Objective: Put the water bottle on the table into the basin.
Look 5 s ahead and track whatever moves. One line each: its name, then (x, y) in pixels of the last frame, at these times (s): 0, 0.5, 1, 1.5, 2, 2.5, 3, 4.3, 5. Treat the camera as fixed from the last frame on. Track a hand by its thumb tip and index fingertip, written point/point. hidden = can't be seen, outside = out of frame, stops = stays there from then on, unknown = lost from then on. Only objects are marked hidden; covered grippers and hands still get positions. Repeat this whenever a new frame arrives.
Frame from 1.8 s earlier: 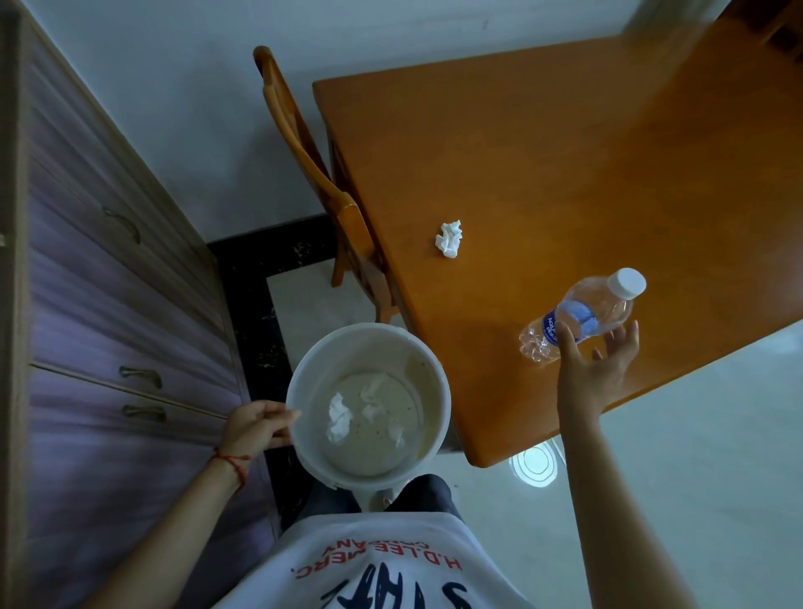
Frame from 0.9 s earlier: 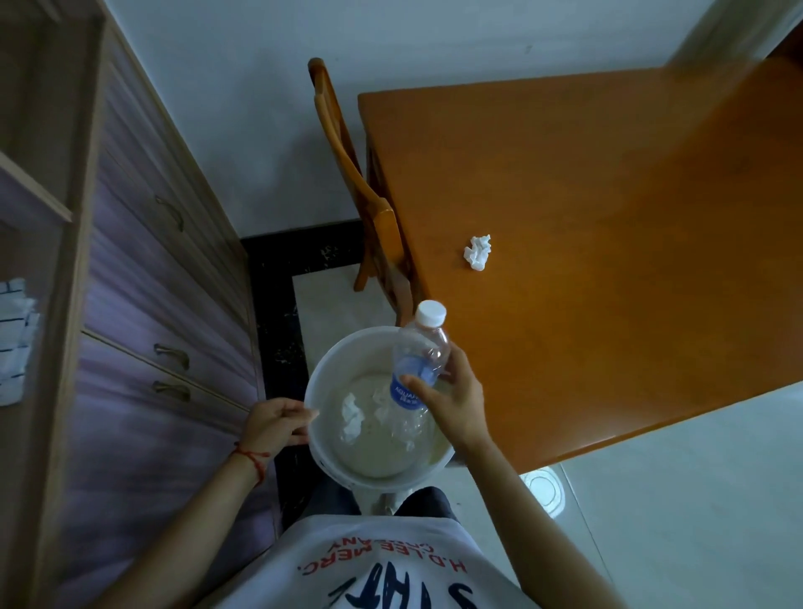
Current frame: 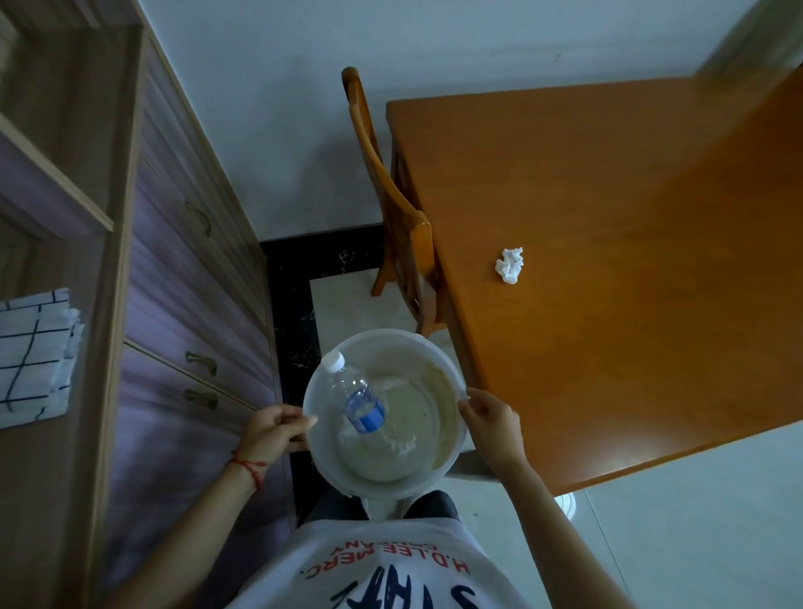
translucent white plastic basin: (385, 413) (381, 373) (393, 337) (395, 338) (396, 338) (396, 336) (384, 353) (389, 519) outside
clear water bottle with blue label: (360, 402) (367, 355) (378, 323) (381, 323) (382, 324) (382, 322) (370, 339) (370, 496) outside
crumpled white tissue: (509, 265) (509, 265) (509, 265) (510, 263) (506, 272) (470, 278) hidden hidden hidden
left hand: (315, 417)/(312, 416) (316, 369)/(311, 367) (329, 348)/(326, 345) (336, 343)/(332, 343) (335, 343)/(329, 344) (336, 342)/(335, 341) (321, 362)/(317, 362) (313, 537)/(308, 539) outside/(382, 608)
right hand: (459, 398)/(457, 392) (452, 364)/(451, 360) (458, 321)/(453, 321) (501, 260)/(516, 245) (505, 272)/(507, 264) (466, 276)/(471, 267) (426, 334)/(437, 312) (468, 503)/(461, 483) outside

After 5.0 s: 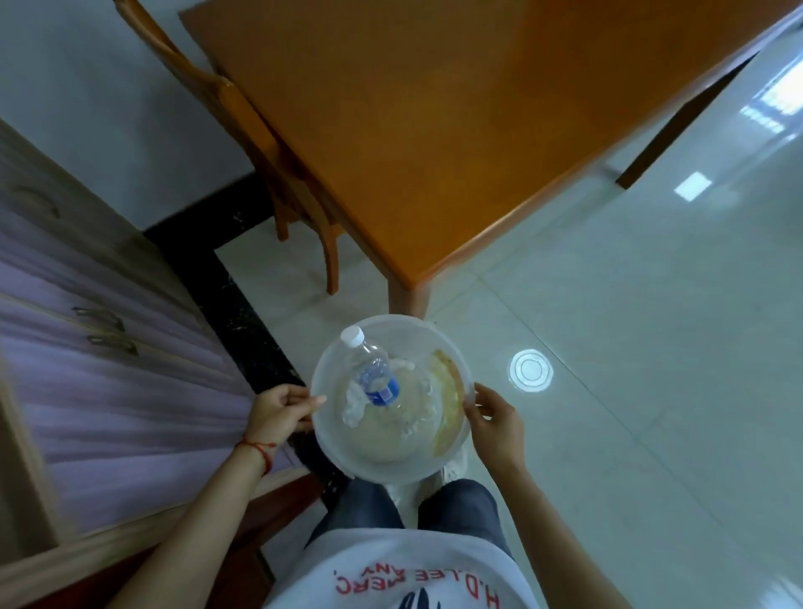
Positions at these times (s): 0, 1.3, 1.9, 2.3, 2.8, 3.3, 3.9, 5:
translucent white plastic basin: (391, 398) (707, 306) (772, 223) outside outside outside (724, 166) (662, 197)
clear water bottle with blue label: (376, 378) (702, 283) (768, 206) outside outside outside (719, 158) (659, 189)
left hand: (325, 396)/(315, 396) (651, 267)/(639, 262) (716, 192)/(715, 184) (784, 148)/(774, 146) (793, 107)/(773, 112) (771, 98)/(756, 102) (692, 158)/(679, 160) (636, 190)/(628, 190)
right hand: (465, 396)/(465, 383) (789, 345)/(784, 342) outside outside outside outside (764, 173)/(762, 174) (691, 208)/(692, 208)

